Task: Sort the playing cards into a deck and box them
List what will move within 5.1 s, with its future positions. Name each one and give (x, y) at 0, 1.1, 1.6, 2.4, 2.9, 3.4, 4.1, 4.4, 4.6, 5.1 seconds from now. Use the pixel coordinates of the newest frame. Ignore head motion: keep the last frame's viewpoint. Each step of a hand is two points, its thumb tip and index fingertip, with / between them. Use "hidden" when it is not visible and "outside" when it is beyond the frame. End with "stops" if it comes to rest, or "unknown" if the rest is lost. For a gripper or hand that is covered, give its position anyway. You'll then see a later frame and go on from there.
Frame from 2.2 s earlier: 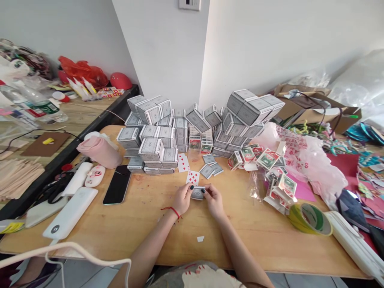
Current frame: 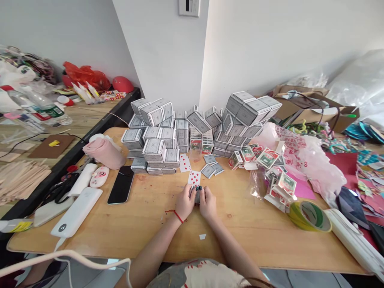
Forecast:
folded grey-backed playing cards: (197, 197) (200, 194) (213, 177) (217, 178) stops
red ten playing card: (194, 178) (194, 178) (195, 176) (197, 184) (200, 183) (203, 185) (199, 188) (200, 186) (201, 185) (204, 185)
red diamonds playing card: (185, 163) (185, 163) (185, 163) (185, 163) (185, 163) (184, 159) (186, 166) (186, 165) (187, 166) (190, 173)
left hand: (195, 189)/(194, 193) (196, 189)/(197, 195) (200, 191)/(201, 185) (195, 194)/(199, 187) (198, 188)/(198, 181) (194, 175)/(191, 165) (192, 181)/(192, 180) (190, 177)/(190, 171) (190, 179)/(190, 170) (196, 182)/(189, 170)
right hand: (201, 189)/(202, 197) (204, 187)/(201, 193) (207, 186)/(218, 174) (203, 188)/(204, 180) (202, 188)/(200, 180) (204, 191)/(202, 185) (205, 190)/(201, 188) (207, 194)/(202, 185) (207, 191)/(203, 182) (208, 190)/(206, 180)

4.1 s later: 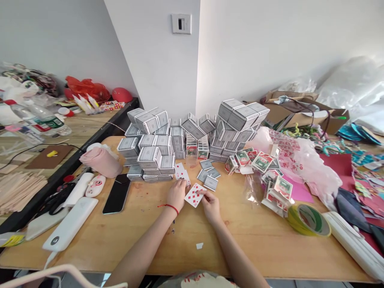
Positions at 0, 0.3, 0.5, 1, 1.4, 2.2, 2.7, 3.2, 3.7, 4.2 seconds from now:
red diamonds playing card: (182, 173) (182, 172) (183, 172) (186, 180) (188, 179) (190, 181) (194, 192) (196, 192) stops
black smartphone: (116, 194) (116, 194) (116, 194) (116, 194) (116, 194) (116, 194) (116, 194) (116, 194) (120, 190) (120, 187)
left hand: (188, 187)/(188, 186) (187, 184)/(187, 177) (187, 185)/(187, 176) (193, 189)/(186, 177) (189, 186)/(185, 175) (185, 183)/(188, 180) (186, 189)/(189, 185) (186, 189)/(186, 184) (131, 191)/(107, 186) (132, 187)/(111, 183)
right hand: (201, 197)/(197, 194) (204, 201)/(198, 191) (203, 198)/(199, 189) (205, 196)/(202, 186) (205, 195)/(203, 186) (205, 195)/(208, 182) (205, 194)/(205, 182) (202, 193)/(203, 190) (204, 193)/(204, 192) (202, 194)/(203, 194)

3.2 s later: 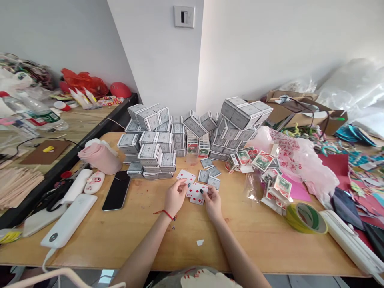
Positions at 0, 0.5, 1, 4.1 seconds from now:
red ten playing card: (197, 198) (198, 199) (197, 191) (193, 190)
left hand: (186, 187)/(187, 182) (130, 188)/(106, 183) (132, 184)/(110, 180) (114, 182)/(121, 169)

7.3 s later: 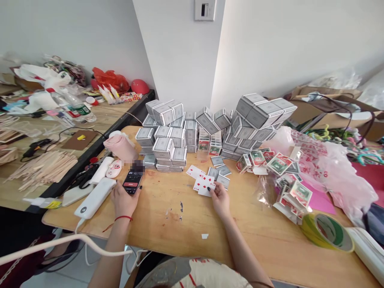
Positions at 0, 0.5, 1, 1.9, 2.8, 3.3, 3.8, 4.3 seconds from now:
left hand: (140, 188)/(119, 180) (198, 184)/(198, 180) (198, 180)/(199, 182) (197, 180)/(200, 174) (200, 182)/(197, 187) (200, 182)/(198, 186) (200, 182)/(199, 186) (197, 182)/(201, 183)

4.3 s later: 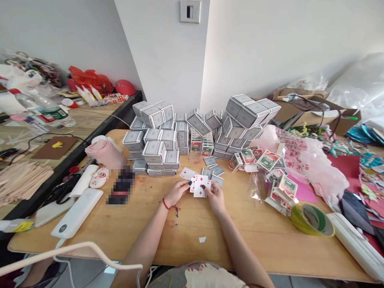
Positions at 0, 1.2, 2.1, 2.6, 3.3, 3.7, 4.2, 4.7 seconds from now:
left hand: (192, 185)/(196, 186) (195, 187)/(197, 190) (199, 187)/(196, 189) (194, 183)/(191, 191) (197, 186)/(193, 194) (197, 186)/(193, 194) (198, 181)/(192, 190) (196, 181)/(191, 187)

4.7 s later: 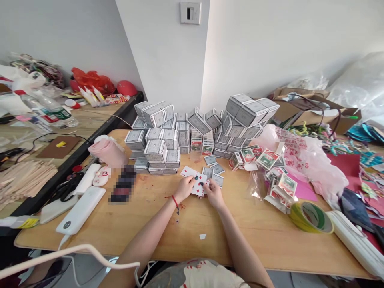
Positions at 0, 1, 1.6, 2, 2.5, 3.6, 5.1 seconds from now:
red ten playing card: (198, 189) (199, 191) (199, 190) (199, 189) (198, 185) (200, 184) (202, 182)
left hand: (197, 179)/(191, 185) (196, 180)/(193, 190) (197, 185)/(194, 192) (197, 183)/(191, 194) (197, 175)/(194, 184) (198, 178)/(193, 186) (200, 179)/(196, 187)
right hand: (202, 184)/(203, 185) (201, 186)/(201, 185) (203, 184)/(203, 184) (202, 184)/(203, 185) (202, 179)/(203, 182) (206, 178)/(205, 181) (206, 182)/(205, 177)

